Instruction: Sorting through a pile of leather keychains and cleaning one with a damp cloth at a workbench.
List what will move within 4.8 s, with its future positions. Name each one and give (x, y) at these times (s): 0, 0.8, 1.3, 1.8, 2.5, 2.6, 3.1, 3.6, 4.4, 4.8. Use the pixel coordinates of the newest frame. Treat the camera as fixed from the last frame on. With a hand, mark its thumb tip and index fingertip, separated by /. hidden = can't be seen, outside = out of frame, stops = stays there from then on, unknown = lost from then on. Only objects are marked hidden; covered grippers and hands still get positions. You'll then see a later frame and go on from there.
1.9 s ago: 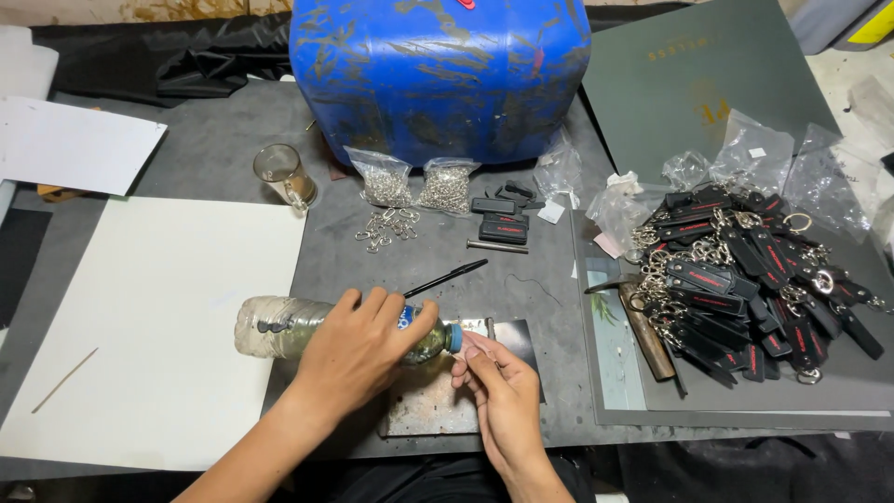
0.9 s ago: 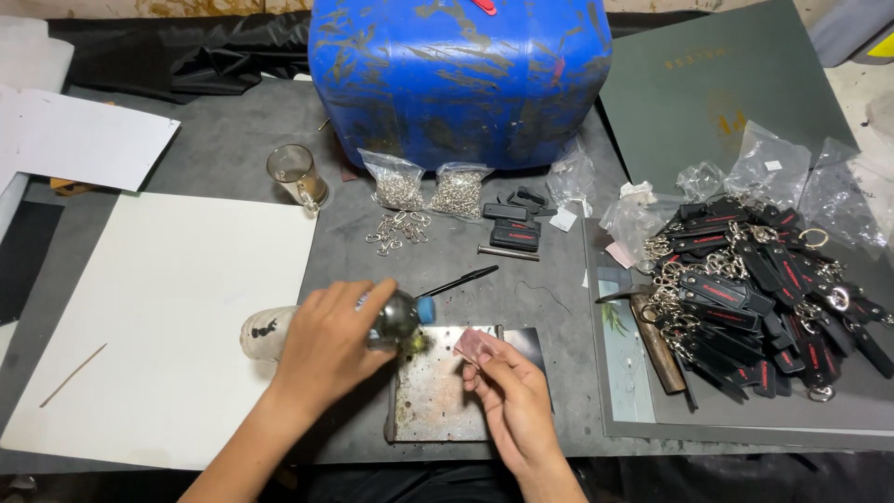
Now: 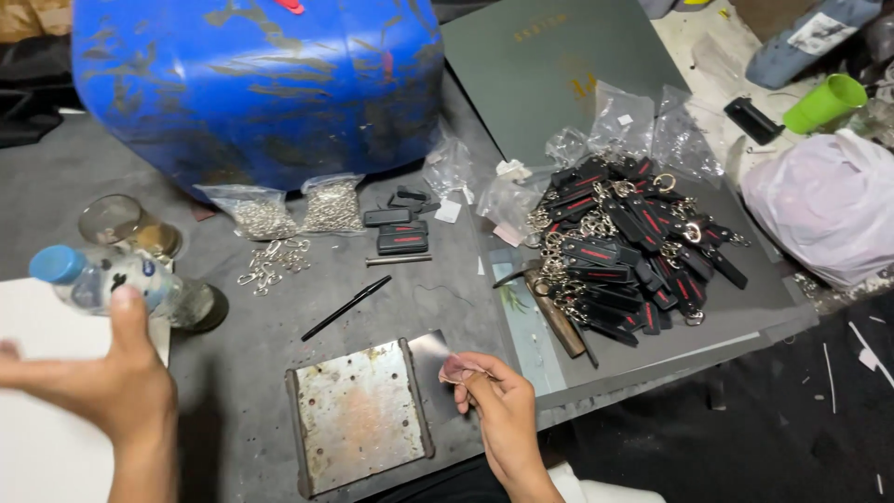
small pink cloth: (455, 369) (554, 367) (434, 382) (354, 397) (349, 388) (325, 418) hidden hidden hidden hidden
black leather keychain with red lettering: hidden hidden (361, 390) (351, 398) (342, 406) (347, 398) (343, 406) stops
left hand: (122, 291)/(9, 336) (556, 271)/(557, 270) (355, 422)/(344, 407) (339, 429)/(330, 414) (336, 431)/(320, 418) (332, 434)/(320, 417) stops
right hand: (460, 371)/(451, 361) (558, 372)/(555, 358) (440, 394)/(434, 367) (363, 403)/(345, 397) (353, 399)/(339, 388) (333, 435)/(319, 419) (364, 409)/(355, 394) (378, 385)/(357, 373) (374, 406)/(355, 395) (382, 388)/(364, 369)

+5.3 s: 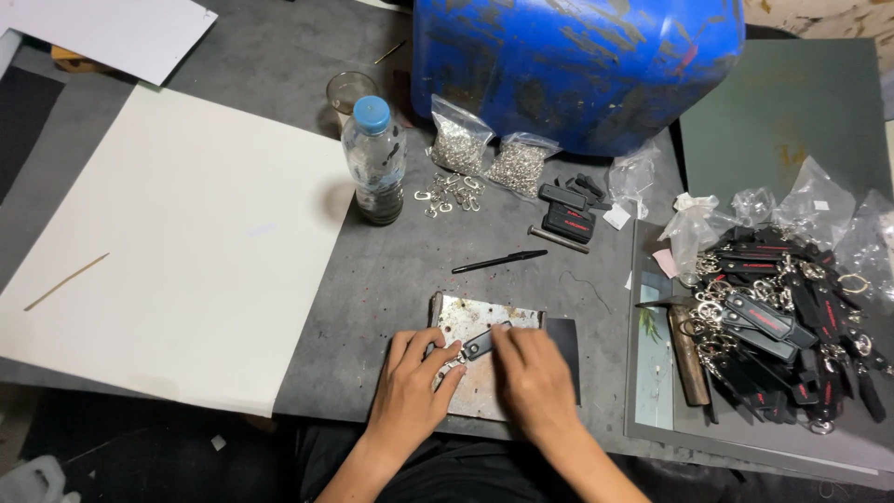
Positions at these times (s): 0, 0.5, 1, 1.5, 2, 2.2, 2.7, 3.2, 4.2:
small pink cloth: hidden (532, 346) (500, 338) (518, 335) (473, 337) hidden hidden hidden hidden
right hand: (509, 343)/(498, 325) (543, 359)/(530, 338) (507, 348)/(501, 323) (529, 344)/(520, 324) (480, 349)/(476, 330) (492, 339)/(482, 324) (500, 331)/(488, 315) (478, 357)/(472, 338) (523, 329)/(510, 311)

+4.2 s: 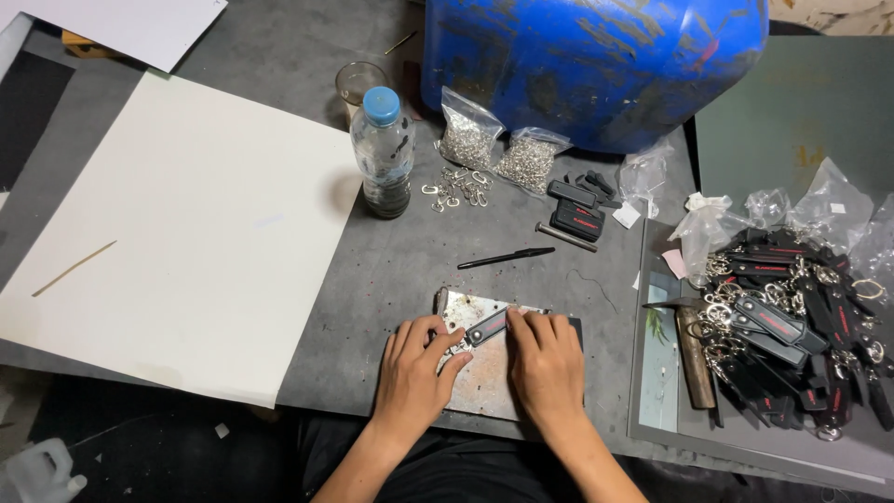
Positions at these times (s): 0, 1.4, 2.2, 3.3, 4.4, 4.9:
clear plastic bottle with blue cap: (384, 155) (384, 155) (384, 155) (466, 296) (475, 295) (455, 214)
small pink cloth: hidden (513, 366) (496, 352) (559, 326) (556, 332) (563, 335)
black leather keychain with red lettering: (486, 328) (482, 331) (277, 262) stops
left hand: (466, 355)/(461, 333) (459, 347)/(459, 338) (223, 275)/(216, 256) (445, 332)/(467, 270) (451, 305)/(487, 262) (481, 247)/(457, 191)
right hand: (528, 327)/(515, 308) (523, 374)/(511, 357) (509, 358)/(507, 346) (556, 337)/(558, 317) (556, 341)/(554, 318) (571, 348)/(564, 323)

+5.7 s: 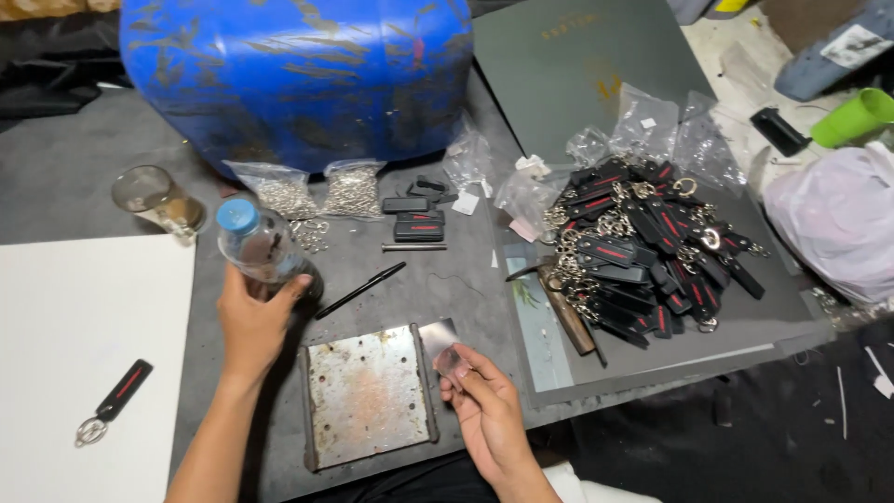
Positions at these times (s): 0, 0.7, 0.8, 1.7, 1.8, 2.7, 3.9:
small pink cloth: (450, 363) (579, 385) (594, 392) (509, 395) (472, 398) (358, 376) (399, 358)
black leather keychain with red lettering: hidden hidden hidden (385, 339) (379, 365) (347, 387) (334, 377)
left hand: (306, 276)/(266, 243) (536, 348)/(537, 334) (578, 347)/(593, 333) (377, 351)/(377, 347) (384, 374)/(376, 368) (333, 410)/(325, 397) (316, 395)/(308, 406)
right hand: (459, 370)/(452, 348) (591, 391)/(587, 375) (607, 398)/(605, 382) (522, 398)/(517, 379) (482, 399)/(478, 382) (366, 378)/(360, 364) (403, 361)/(398, 350)

